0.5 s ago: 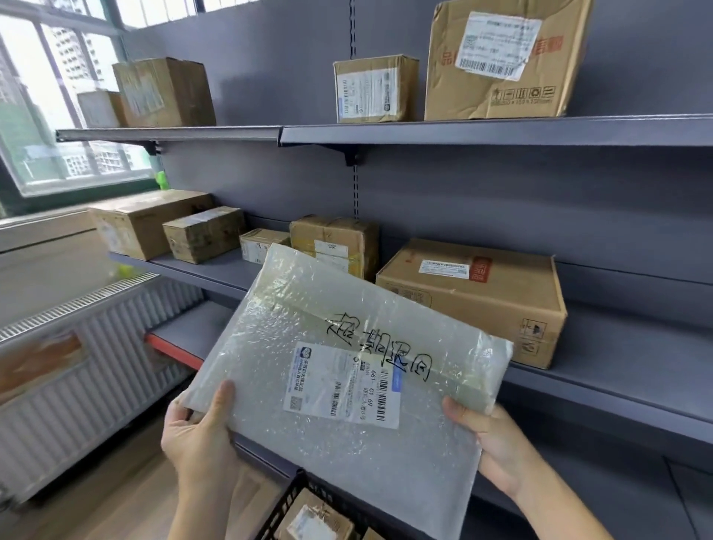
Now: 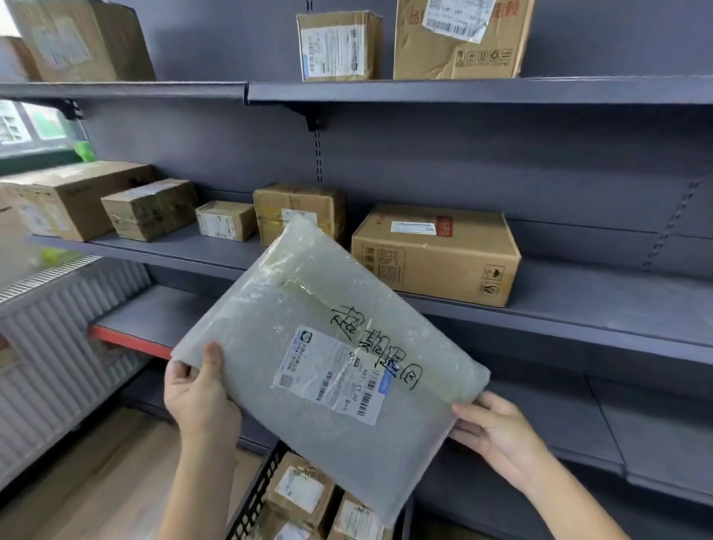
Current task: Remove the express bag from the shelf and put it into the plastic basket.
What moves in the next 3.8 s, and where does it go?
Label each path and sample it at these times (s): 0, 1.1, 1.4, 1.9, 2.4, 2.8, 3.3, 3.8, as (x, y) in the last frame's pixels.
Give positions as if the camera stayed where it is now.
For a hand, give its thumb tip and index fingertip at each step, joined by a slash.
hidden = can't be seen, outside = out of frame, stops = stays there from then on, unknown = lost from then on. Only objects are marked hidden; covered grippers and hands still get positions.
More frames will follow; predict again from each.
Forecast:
white padded express bag: (332, 367) (366, 349) (283, 355) (256, 384) (312, 469) (323, 529) (335, 500) (339, 495)
left hand: (212, 338)/(206, 338) (258, 394)/(199, 343) (211, 399)/(207, 380) (187, 410)/(184, 383) (247, 465)/(246, 444) (265, 526)/(262, 521) (287, 494)/(287, 484) (293, 495)/(291, 471)
right hand: (448, 411)/(443, 393) (383, 389)/(388, 368) (268, 398)/(292, 379) (356, 422)/(347, 412) (362, 487)/(373, 483) outside (378, 535)/(382, 527) (377, 527)/(397, 514)

